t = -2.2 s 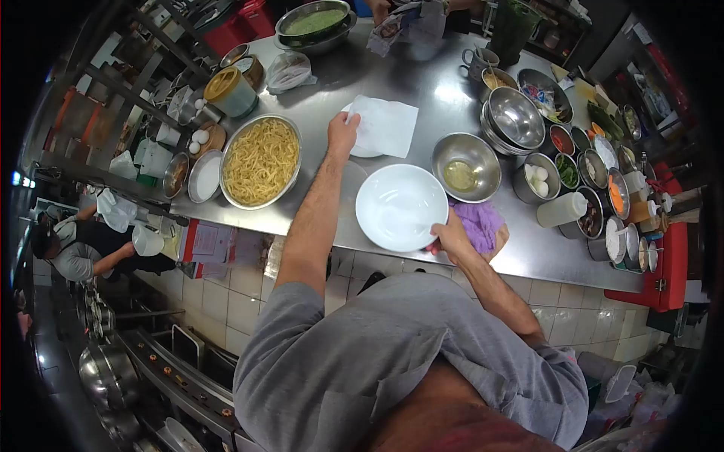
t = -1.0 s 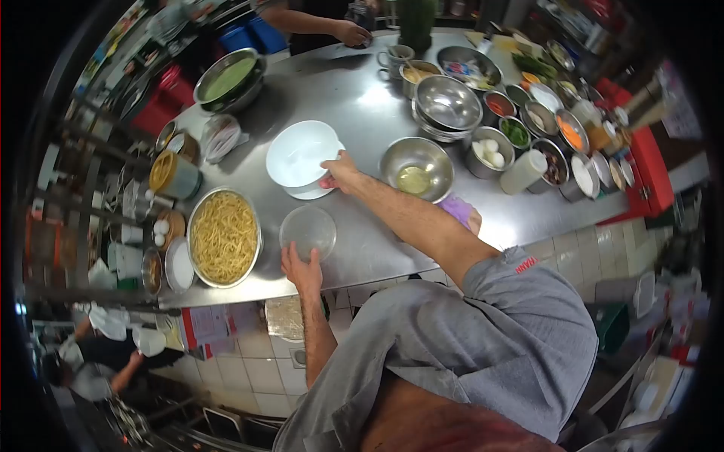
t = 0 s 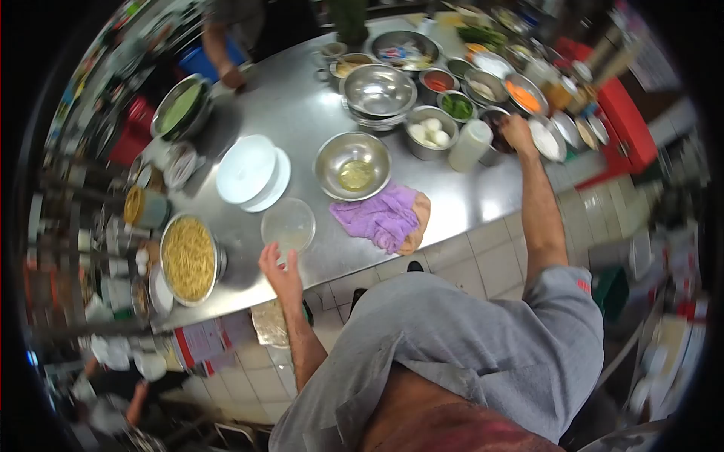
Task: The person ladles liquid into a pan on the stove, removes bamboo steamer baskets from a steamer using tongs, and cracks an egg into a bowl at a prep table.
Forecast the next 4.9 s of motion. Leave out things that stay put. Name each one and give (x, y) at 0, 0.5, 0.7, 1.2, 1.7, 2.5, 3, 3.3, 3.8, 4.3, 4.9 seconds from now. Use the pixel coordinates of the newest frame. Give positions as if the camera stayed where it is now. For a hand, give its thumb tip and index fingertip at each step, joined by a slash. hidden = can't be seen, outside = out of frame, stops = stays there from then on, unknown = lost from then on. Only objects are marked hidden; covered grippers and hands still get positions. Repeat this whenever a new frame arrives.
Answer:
handful of dark mushrooms: hidden hidden hidden (496, 126) (506, 121) (246, 163) (253, 218) (263, 273) hidden hidden hidden
left hand: (293, 253)/(276, 242) (338, 250)/(319, 242) (328, 256)/(309, 248) (310, 275)/(293, 270) (309, 299)/(293, 295) (304, 409)/(295, 415) (457, 413)/(457, 410) (489, 389)/(491, 381) (518, 393)/(518, 387) (522, 343)/(526, 334) (515, 390)/(515, 385)
right hand: (503, 126)/(502, 120) (499, 134)/(492, 120) (500, 134)/(494, 121) (502, 136)/(497, 129) (509, 127)/(509, 124) (246, 146)/(245, 145) (188, 279)/(190, 268) (319, 414)/(320, 408) outside outside outside

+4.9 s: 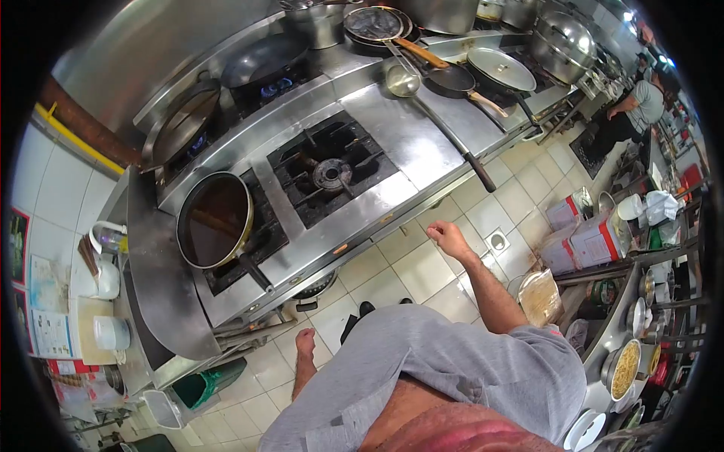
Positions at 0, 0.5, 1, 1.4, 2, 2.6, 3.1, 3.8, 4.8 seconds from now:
long steel ladle with dark handle: (436, 121) (436, 121) (436, 121) (441, 125) (490, 150) (520, 84) (508, 48) outside outside
flat round aluminium lid: (501, 69) (501, 69) (501, 69) (503, 69) (510, 71) (540, 84) (540, 66) stops
large worn silver frying pan with black handle: (498, 82) (498, 82) (498, 82) (498, 82) (498, 82) (498, 82) (498, 82) (498, 82) (504, 57)
left hand: (313, 327)/(312, 329) (403, 257)/(403, 266) (483, 162)/(462, 162) (488, 154)/(477, 157) (527, 164)/(524, 166) (562, 119)/(556, 120) (560, 80)/(552, 78) (530, 103)/(513, 94) (552, 95)/(549, 93)
right hand: (429, 231)/(430, 231) (510, 167)/(508, 166) (524, 89)/(520, 83) (515, 68)/(509, 62) (517, 66)/(515, 64) (544, 80)/(542, 77) (565, 93)/(559, 95) (573, 41)/(563, 29) outside

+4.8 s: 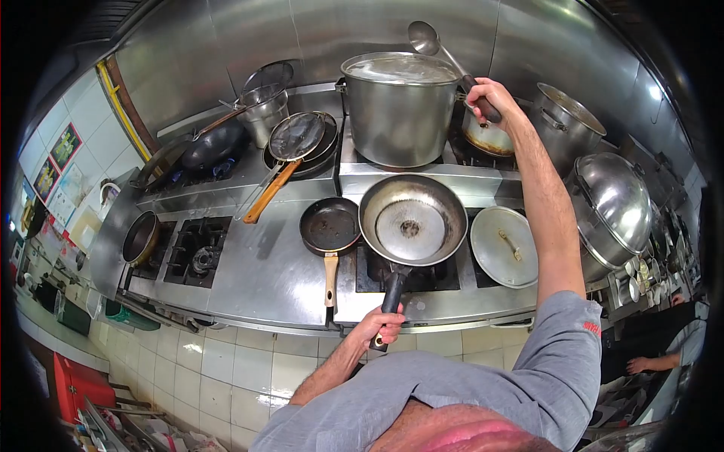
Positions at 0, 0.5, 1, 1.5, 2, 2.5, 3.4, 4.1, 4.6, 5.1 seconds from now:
long steel ladle with dark handle: (452, 64) (426, 62) (441, 46) (499, 115) (437, 76) (426, 60) (498, 138) (425, 72) (434, 50) (494, 83)
large worn silver frying pan with black handle: (413, 220) (414, 157) (406, 132) (404, 127) stops
left hand: (402, 317)/(398, 311) (412, 276)/(408, 267) (418, 246)/(405, 243) (410, 223)/(410, 221) (411, 227)/(413, 223) (414, 227)/(415, 223) (409, 223)/(410, 221) (415, 226)/(412, 222) (416, 228)/(414, 223) (409, 224)/(408, 220)
right hand: (471, 96)/(471, 90) (450, 39)/(452, 51) (500, 5)/(498, 21) (589, 149)/(556, 161) (459, 109)/(457, 98) (458, 26)/(454, 36) (579, 221)/(545, 185) (423, 70)/(431, 79) (470, 5)/(470, 21) (593, 96)/(576, 117)

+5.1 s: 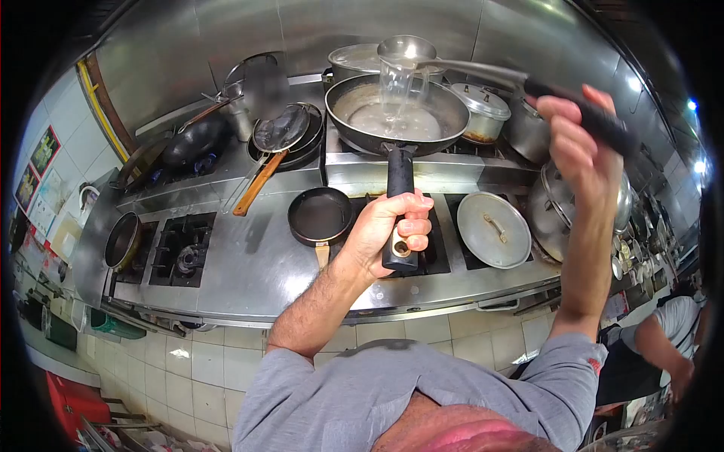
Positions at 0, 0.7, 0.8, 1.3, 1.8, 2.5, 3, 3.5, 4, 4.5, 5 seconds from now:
long steel ladle with dark handle: (492, 73) (422, 63) (415, 65) (421, 44) (496, 72) (379, 216) (210, 240) (244, 266) (243, 260) stops
large worn silver frying pan with black handle: (397, 113) (400, 112) (400, 112) (404, 113) (408, 117) (281, 248) (151, 335) (128, 302) (137, 258) (139, 252) (144, 250)
left hand: (422, 199)/(422, 195) (428, 202)/(416, 200) (429, 201)/(422, 198) (439, 203)/(431, 201) (453, 206)/(449, 204) (322, 375)/(313, 368) (199, 432)/(194, 423) (158, 377)/(157, 369) (147, 325)/(148, 317) (141, 316)/(143, 310) (137, 308)/(145, 317)
right hand: (585, 88)/(571, 104) (436, 77)/(437, 76) (422, 71)/(427, 76) (465, 5)/(467, 19) (595, 89)/(585, 104) (433, 400)/(433, 309) (227, 386)/(216, 327) (251, 331)/(244, 308) (243, 319)/(241, 301) (159, 319)/(167, 315) (144, 309)/(151, 310)

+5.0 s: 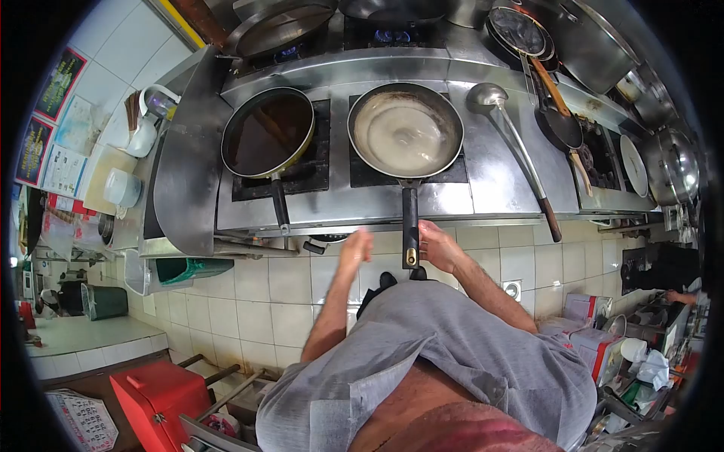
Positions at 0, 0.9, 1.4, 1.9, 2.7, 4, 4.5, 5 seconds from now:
large worn silver frying pan with black handle: (405, 130) (385, 133) (382, 131) (349, 127) (270, 145) (272, 137) stops
yellow frying pan of dark oil: (268, 132) (265, 134) (262, 131) (250, 113) (267, 91) (387, 118) (408, 128) (410, 122)
left hand: (362, 229)/(371, 239) (285, 196)/(279, 192) (272, 200)/(269, 197) (245, 188)/(241, 184) (250, 178)/(248, 172) (383, 213)/(380, 208) (404, 212)/(401, 207) (414, 208)/(410, 202)
right hand: (422, 224)/(413, 224) (383, 232)/(386, 227) (380, 232)/(384, 226) (354, 234)/(357, 226) (287, 222)/(295, 220) (459, 277)/(454, 268) (469, 323)/(468, 320) (464, 331)/(464, 326)

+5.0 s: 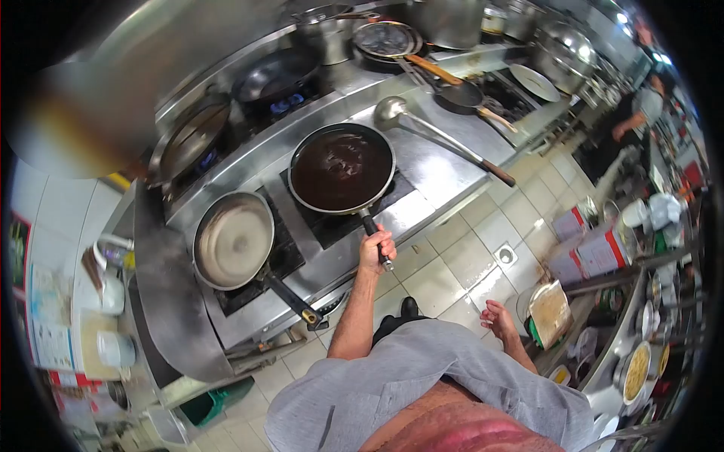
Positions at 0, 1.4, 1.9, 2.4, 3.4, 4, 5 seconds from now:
long black gas lighter: hidden hidden hidden hidden (266, 324) (249, 309) (275, 353)
left hand: (387, 232)/(381, 230) (493, 318)/(486, 315) (483, 329)/(479, 327) (453, 334)/(449, 335) (282, 314)/(271, 312) (273, 321)/(276, 324) (304, 353)/(302, 360)

